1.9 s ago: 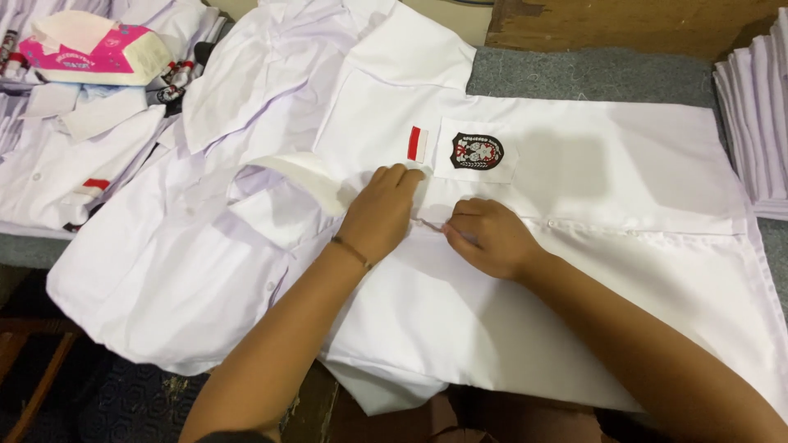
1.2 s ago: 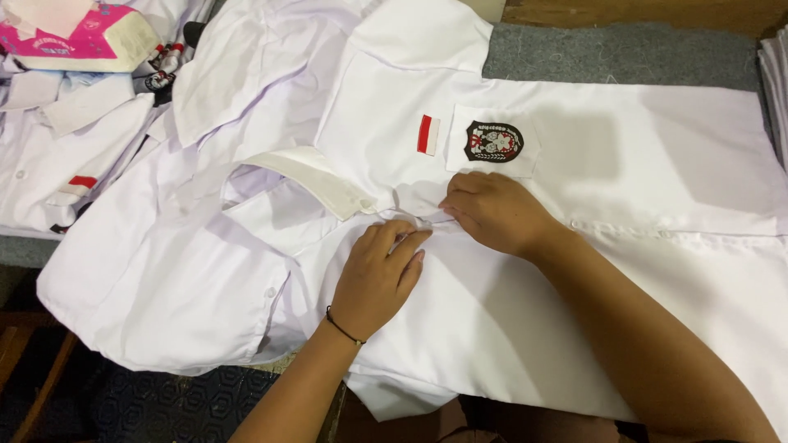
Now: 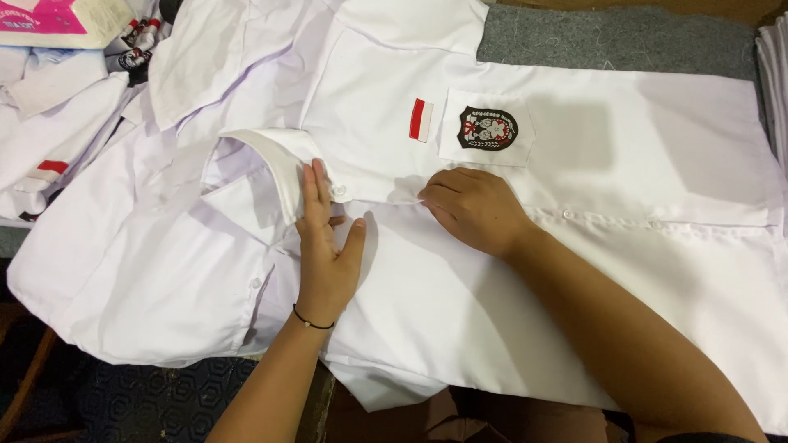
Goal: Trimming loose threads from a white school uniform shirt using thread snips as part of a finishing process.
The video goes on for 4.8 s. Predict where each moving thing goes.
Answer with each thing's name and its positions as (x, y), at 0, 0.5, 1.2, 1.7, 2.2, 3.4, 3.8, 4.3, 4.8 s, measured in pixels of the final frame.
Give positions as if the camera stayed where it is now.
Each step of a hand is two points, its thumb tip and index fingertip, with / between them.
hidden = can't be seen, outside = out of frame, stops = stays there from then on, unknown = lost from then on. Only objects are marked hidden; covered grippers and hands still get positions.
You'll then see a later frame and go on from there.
left hand: (359, 226)/(303, 167) (372, 228)/(376, 201) (410, 242)/(410, 210) (410, 241)/(407, 209) (408, 241)/(407, 211) (405, 241)/(408, 215) (405, 241)/(412, 216) (410, 211)/(418, 179) (408, 208)/(407, 197)

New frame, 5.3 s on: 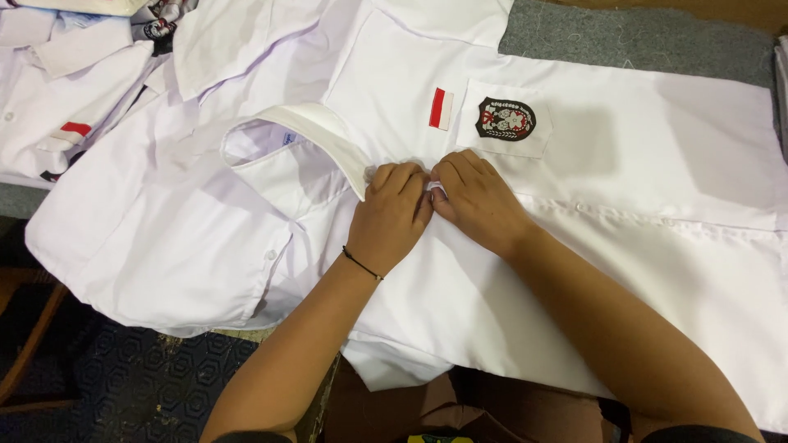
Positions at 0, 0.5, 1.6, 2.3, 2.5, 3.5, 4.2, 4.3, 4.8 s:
white school shirt with badge and flag patch: (537, 206) (535, 207) (537, 210) (548, 213) (555, 213) (554, 202) stops
left hand: (427, 195)/(425, 186) (423, 190)/(419, 194) (415, 202)/(415, 192) (423, 208)/(418, 171) (457, 199)/(466, 152) (517, 188)/(518, 179) (518, 180)/(511, 180) stops
right hand: (436, 187)/(440, 180) (436, 185)/(445, 190) (479, 202)/(479, 203) (544, 206)/(535, 205) (560, 190)/(546, 184) (564, 184)/(566, 176) (521, 198)/(526, 195) stops

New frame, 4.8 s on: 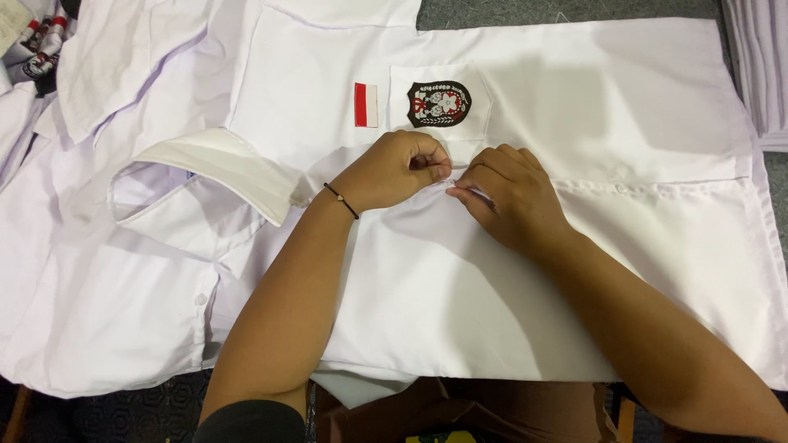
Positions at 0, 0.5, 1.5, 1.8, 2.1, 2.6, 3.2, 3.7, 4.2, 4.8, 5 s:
white school shirt with badge and flag patch: (488, 191) (489, 192) (488, 194) (489, 193) (491, 194) (494, 192) (505, 194) stops
left hand: (445, 175)/(447, 176) (452, 189)/(454, 179) (446, 188)/(438, 181) (453, 189)/(443, 188) (448, 189)/(441, 188) (452, 161)/(431, 187) (484, 190)/(506, 169) (519, 183)/(522, 168) (543, 173)/(539, 166) (540, 181)/(532, 175) (539, 177)/(530, 172)
right hand: (457, 187)/(464, 187) (454, 183)/(467, 188) (460, 178)/(467, 190) (465, 178)/(471, 190) (462, 178)/(467, 188) (542, 193)/(540, 188) (596, 204)/(574, 184) (604, 173)/(613, 167) (582, 197)/(576, 190) (555, 200)/(559, 195) (558, 195)/(569, 186)

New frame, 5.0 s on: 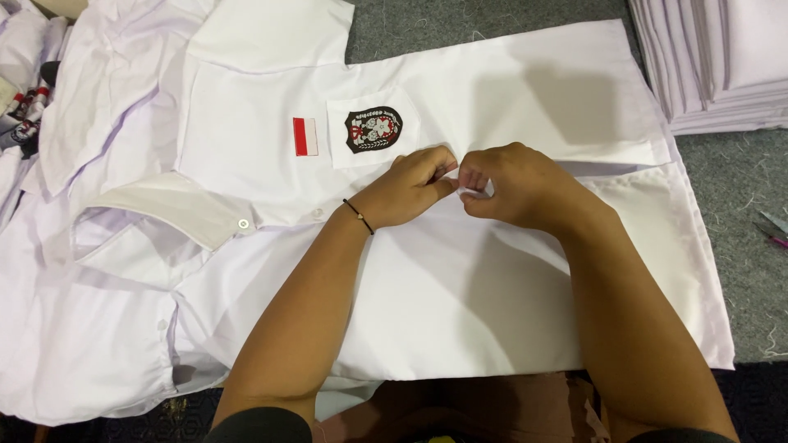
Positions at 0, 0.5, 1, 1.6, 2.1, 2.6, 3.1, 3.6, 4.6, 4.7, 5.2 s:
white school shirt with badge and flag patch: (427, 203) (424, 201) (424, 201) (424, 201) (418, 203) (414, 201) (414, 201) (412, 199) (419, 198) (421, 200) (425, 204)
left hand: (453, 185)/(445, 181) (456, 181)/(455, 181) (453, 182)/(457, 180) (458, 191)/(460, 181) (456, 190)/(454, 180) (455, 181)/(448, 179) (454, 176)/(449, 182) (453, 183)/(437, 188) (452, 197)/(450, 194) (452, 199)/(455, 199) (321, 271)/(336, 251)
right hand: (468, 199)/(478, 190) (472, 187)/(483, 194) (469, 187)/(480, 199) (471, 185)/(478, 194) (467, 189)/(458, 170) (457, 187)/(489, 189) (470, 176)/(483, 184) (471, 178)/(480, 183) (480, 186)/(472, 190) (485, 195)/(478, 194) (650, 204)/(662, 175)

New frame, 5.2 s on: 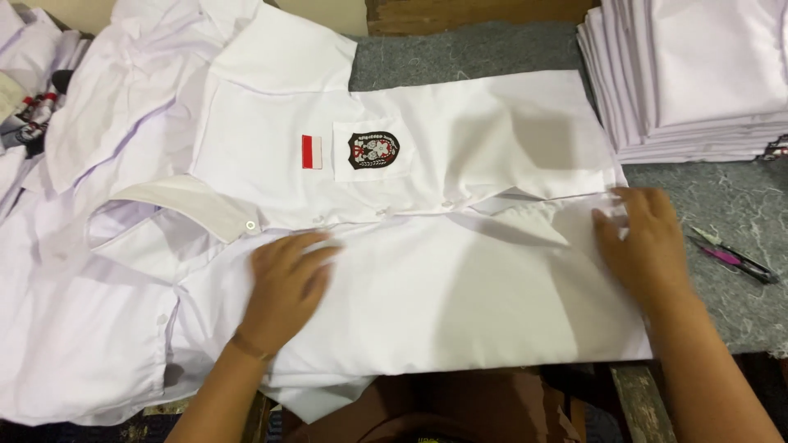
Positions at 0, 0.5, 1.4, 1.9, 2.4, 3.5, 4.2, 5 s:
white school shirt with badge and flag patch: (416, 214) (412, 228) (391, 274) (391, 260) (393, 255) (407, 258) (405, 242) (409, 242)
black and pink thread snips: (734, 256) (734, 256) (734, 256) (734, 256) (734, 256) (734, 256) (697, 252) (736, 227)
left hand: (325, 267)/(340, 249) (208, 313)/(158, 296) (147, 360)/(85, 354) (357, 311)/(346, 274) (347, 298)/(324, 254) (509, 280)/(524, 246) (595, 196)/(593, 193) (602, 198)/(593, 202)
right hand: (604, 216)/(613, 193) (631, 236)/(653, 256) (618, 274)/(640, 268) (601, 240)/(614, 246) (618, 221)/(623, 232) (632, 215)/(625, 227) (706, 252)/(720, 218) (765, 222)/(770, 221)

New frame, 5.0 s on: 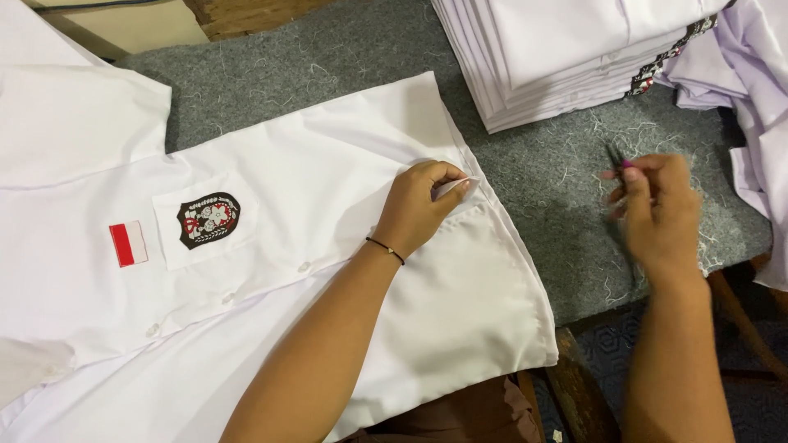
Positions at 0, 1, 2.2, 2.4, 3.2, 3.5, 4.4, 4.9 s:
black and pink thread snips: (623, 170) (497, 206) stops
right hand: (631, 172)/(634, 170) (486, 201)/(491, 194) (487, 199)/(495, 187) (488, 198)/(494, 188) (493, 195)/(496, 189) (494, 194)/(502, 185) (486, 198)/(490, 188) (491, 195)/(494, 189)

